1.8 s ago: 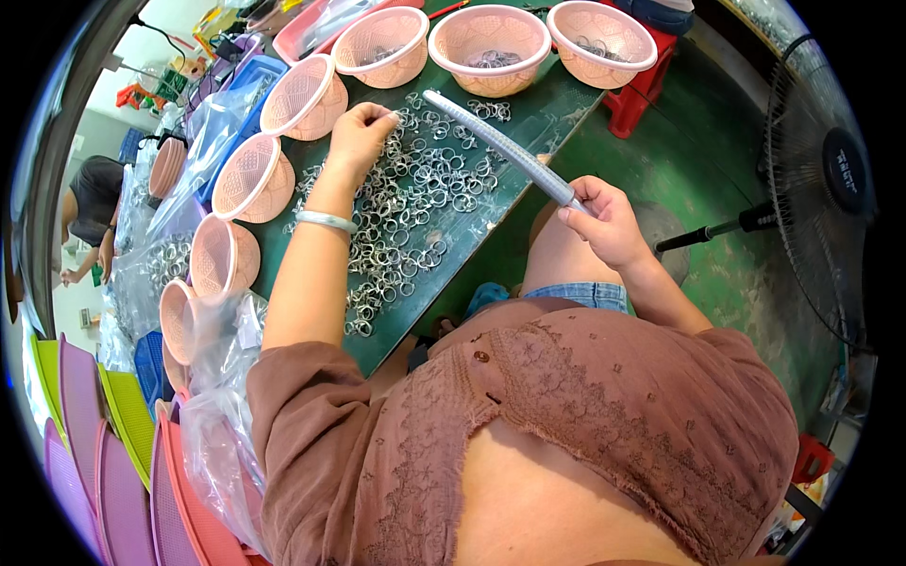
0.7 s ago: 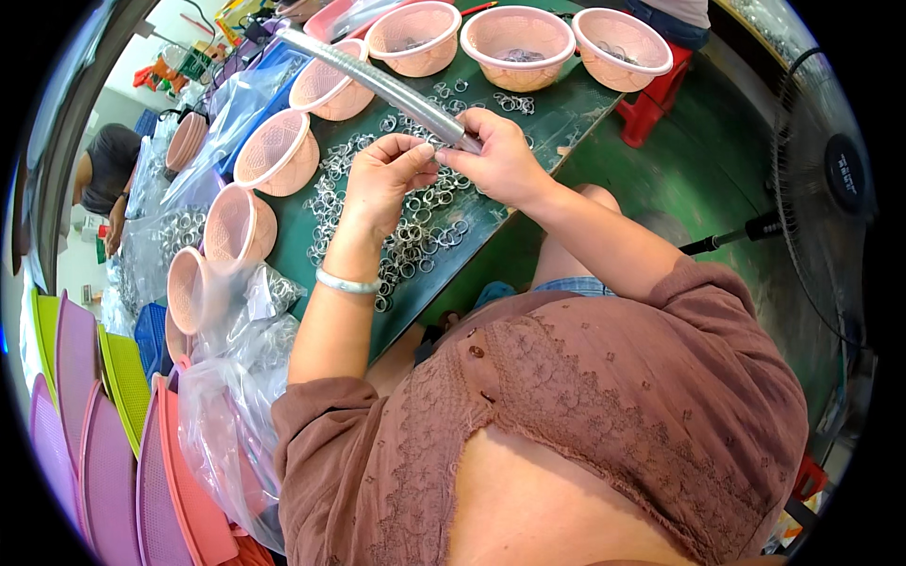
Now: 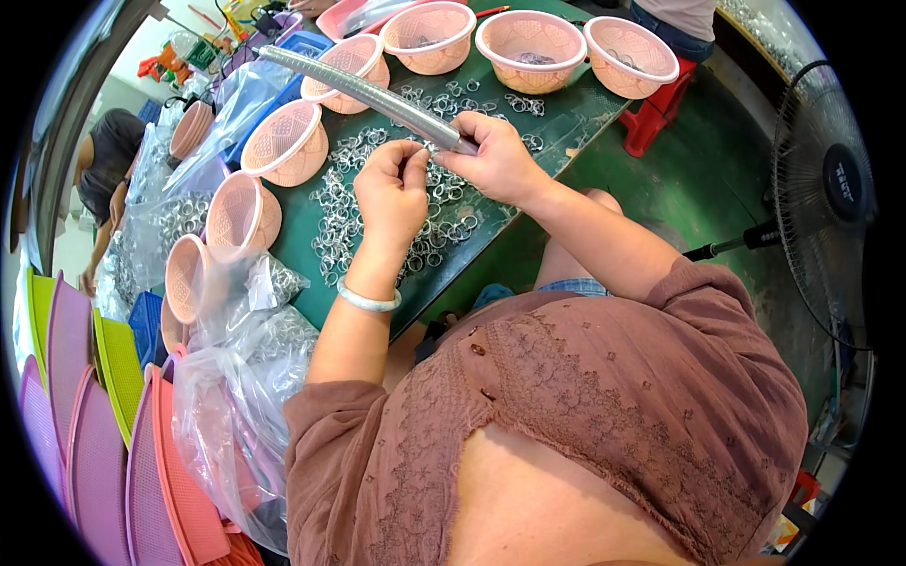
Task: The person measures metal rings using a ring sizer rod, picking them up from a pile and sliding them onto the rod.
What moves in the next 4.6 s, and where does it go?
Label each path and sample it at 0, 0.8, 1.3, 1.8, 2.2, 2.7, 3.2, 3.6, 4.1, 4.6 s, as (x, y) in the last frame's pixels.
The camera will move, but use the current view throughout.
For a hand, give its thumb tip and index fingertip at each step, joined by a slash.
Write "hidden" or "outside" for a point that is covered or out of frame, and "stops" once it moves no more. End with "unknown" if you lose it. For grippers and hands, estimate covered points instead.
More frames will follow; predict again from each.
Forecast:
metal ring sizer rod: (371, 93) (375, 91) (386, 77) (396, 102) (448, 173) (406, 198) (414, 191) (449, 160) (540, 129) (529, 136)
silver metal ring: (429, 149) (435, 163) (424, 166) (388, 165) (340, 161) (406, 198) (415, 191) (448, 157) (406, 27) hidden
left hand: (420, 153)/(419, 151) (425, 164)/(430, 161) (417, 163)/(422, 163) (382, 166)/(387, 164) (327, 169)/(339, 152) (408, 213)/(414, 177) (419, 205)/(424, 173) (440, 155)/(442, 138) (397, 12)/(407, 25) (418, 122)/(407, 123)
right hand: (439, 159)/(448, 149) (444, 157)/(441, 146) (443, 157)/(441, 146) (455, 152)/(460, 141) (527, 210)/(540, 193) (504, 212)/(508, 197) (502, 212)/(513, 197) (516, 209)/(534, 196) (574, 197)/(589, 198) (567, 200)/(580, 201)

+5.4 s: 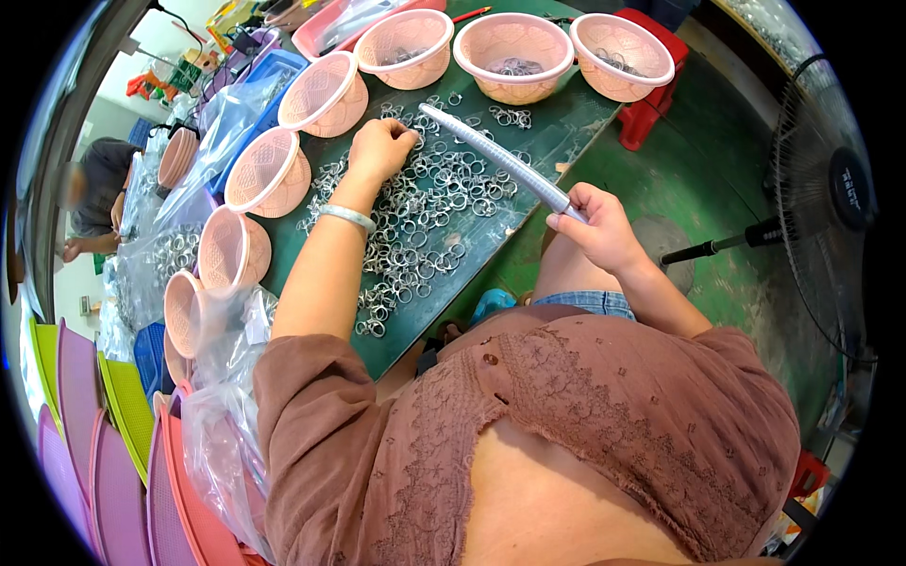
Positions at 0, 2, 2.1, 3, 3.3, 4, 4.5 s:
metal ring sizer rod: (507, 158) (516, 158) (516, 158) (489, 168) (469, 190) (447, 199) (450, 172)
left hand: (413, 137)/(406, 136) (434, 143)/(409, 113) (428, 138)/(399, 108) (385, 215)/(367, 186) (383, 184)/(352, 165) (375, 288)/(340, 261) (359, 239)/(341, 220)
right hand: (551, 220)/(562, 217) (559, 219)/(573, 219) (560, 219)/(574, 218) (545, 206)/(559, 196) (535, 209)/(544, 197) (513, 208)/(522, 195) (509, 196)/(521, 184)

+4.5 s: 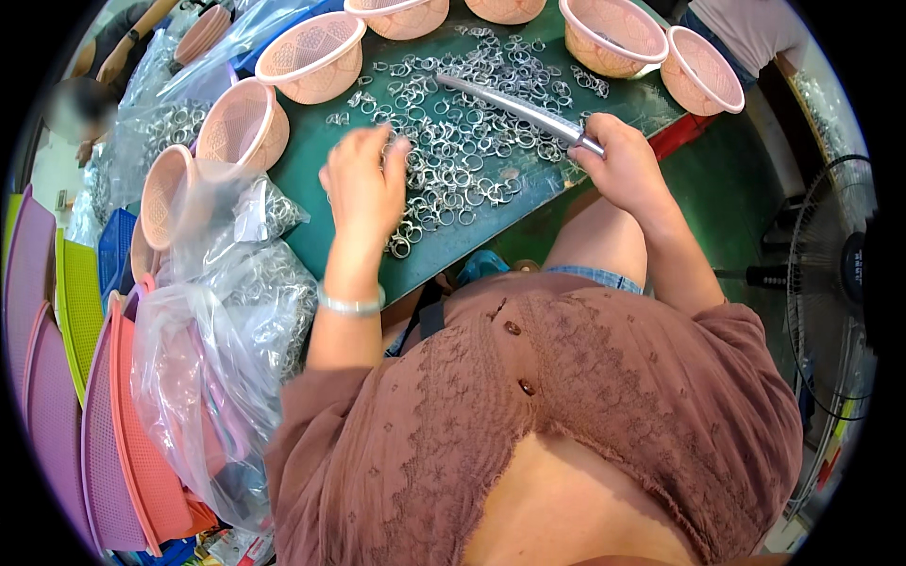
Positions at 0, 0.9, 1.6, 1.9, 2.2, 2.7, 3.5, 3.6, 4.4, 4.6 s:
metal ring sizer rod: (521, 109) (523, 113) (515, 116) (489, 106) (491, 111) (494, 118) (536, 99) (534, 102) (608, 114) (606, 119)
silver metal ring: hidden (388, 76) (410, 68) (490, 105) (488, 115) (495, 118) (542, 99) (540, 102) hidden hidden
left hand: (403, 147)/(385, 123) (386, 80)/(389, 79) (402, 69)/(414, 48) (475, 109)/(488, 86) (482, 128)/(494, 104) (491, 125)/(498, 107) (536, 109)/(546, 91) (533, 111)/(542, 92) outside (452, 24)/(452, 28)
right hand: (575, 151)/(589, 144) (579, 163)/(596, 157) (578, 177)/(596, 165) (572, 173)/(589, 161) unknown

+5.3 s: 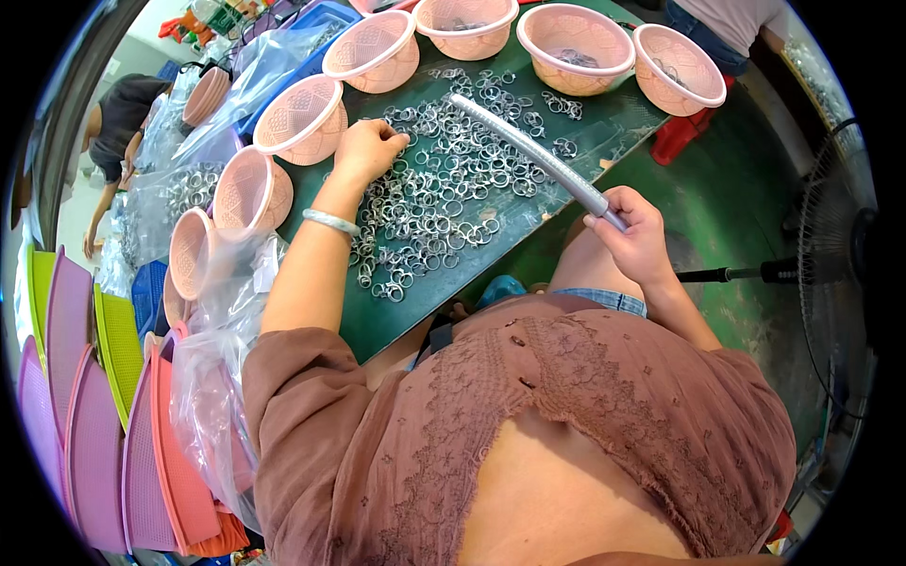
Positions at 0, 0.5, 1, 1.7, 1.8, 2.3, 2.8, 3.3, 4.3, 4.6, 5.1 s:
metal ring sizer rod: (542, 156) (541, 157) (552, 148) (557, 146) (557, 149) (556, 151) (558, 152) (546, 155) (465, 210) (449, 212) (402, 218)
silver metal ring: hidden hidden hidden hidden hidden hidden hidden hidden (339, 185) (425, 209) (408, 220)
left hand: (403, 141)/(392, 142) (382, 138)/(382, 140) (177, 223)/(180, 229) (191, 248)/(198, 251) (191, 250)/(199, 249) (207, 273)/(212, 275) (238, 271)/(245, 282) (310, 213)/(293, 198) (329, 197)/(334, 176) (420, 220)/(398, 165) (406, 237)/(410, 202)
right hand: (591, 220)/(603, 213) (587, 220)/(599, 212) (595, 211)/(601, 204) (602, 209)/(608, 202) (601, 211)/(608, 204) (599, 213)/(605, 206) (599, 215)/(609, 210) (592, 217)/(602, 212) (545, 252)/(561, 238) (530, 245)/(543, 234) (500, 238)/(507, 224)

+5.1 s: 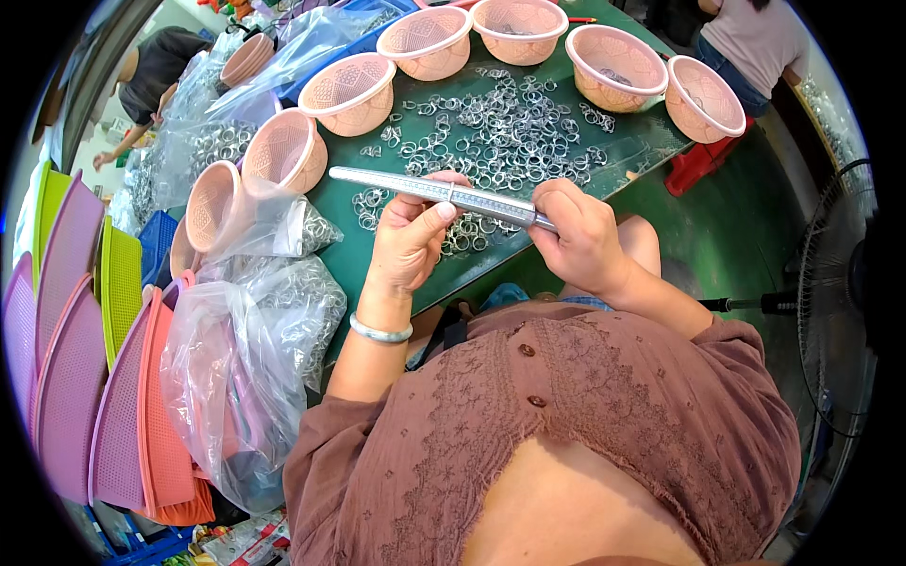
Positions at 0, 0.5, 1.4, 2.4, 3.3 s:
metal ring sizer rod: (444, 192) (455, 183) (582, 113) (628, 151) (602, 152)
silver metal ring: (452, 194) (466, 185) (605, 125) hidden hidden
left hand: (447, 209)/(455, 178) (461, 199)/(466, 169) (603, 136)/(608, 114) (509, 169)/(517, 136) (479, 120)/(478, 116)
right hand: (534, 226)/(543, 211) (536, 224)/(547, 209) (624, 192)/(641, 187) (645, 224)/(654, 223) (627, 222)/(637, 222)

